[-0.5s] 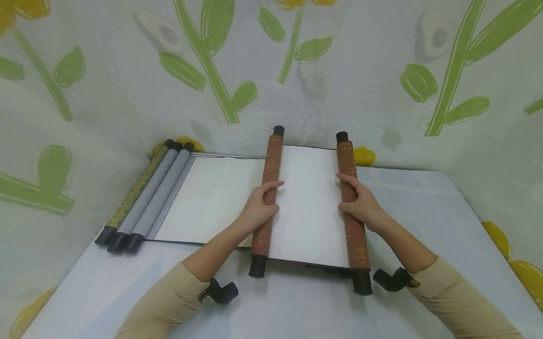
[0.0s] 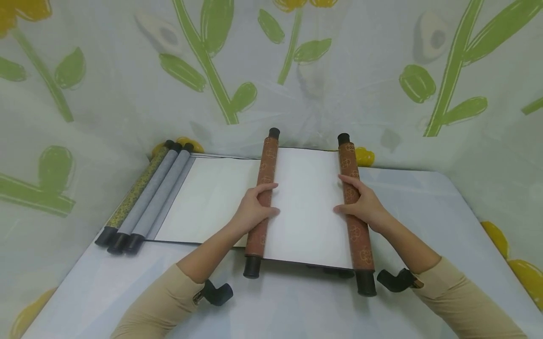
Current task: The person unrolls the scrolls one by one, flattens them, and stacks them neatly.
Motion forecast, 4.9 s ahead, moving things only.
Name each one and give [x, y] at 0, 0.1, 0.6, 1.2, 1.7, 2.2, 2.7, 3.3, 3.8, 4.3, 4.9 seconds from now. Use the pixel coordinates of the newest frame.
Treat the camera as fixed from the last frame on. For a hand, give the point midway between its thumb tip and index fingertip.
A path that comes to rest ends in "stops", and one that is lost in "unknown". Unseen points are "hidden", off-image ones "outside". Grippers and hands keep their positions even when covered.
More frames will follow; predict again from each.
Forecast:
left hand: [276, 198] [275, 198] [267, 197] [267, 197] [261, 197] [257, 196] [253, 195] [244, 195] [244, 193] [239, 194] [236, 192]
right hand: [337, 192] [337, 192] [344, 190] [342, 191] [346, 190] [347, 189] [349, 189] [354, 188] stops

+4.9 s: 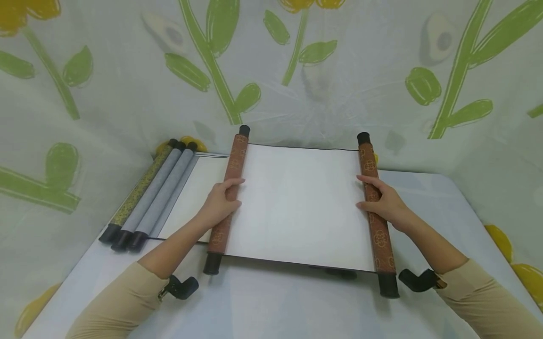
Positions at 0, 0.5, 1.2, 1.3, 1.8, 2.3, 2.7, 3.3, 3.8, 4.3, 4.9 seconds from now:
reddish-brown patterned scroll with black end caps: [301, 203] [300, 205] [298, 206] [297, 206] [295, 203] [295, 204] [294, 203] [292, 203] [291, 204] [289, 202] [288, 200]
left hand: [239, 192] [233, 193] [224, 190] [223, 190] [223, 191] [215, 187] [218, 190] [207, 187] [211, 190] [201, 185] [200, 186]
right hand: [358, 190] [361, 190] [365, 191] [366, 191] [361, 191] [372, 190] [367, 191] [375, 191] [373, 192] [377, 190] [379, 187]

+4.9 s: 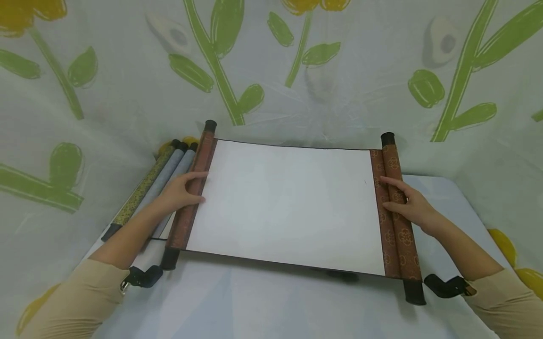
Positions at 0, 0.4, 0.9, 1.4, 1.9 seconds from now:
reddish-brown patterned scroll with black end caps: [291, 202] [291, 199] [282, 192] [271, 193] [266, 200]
left hand: [203, 186] [195, 182] [190, 170] [183, 172] [182, 180]
right hand: [382, 189] [382, 189] [370, 183] [354, 182] [346, 187]

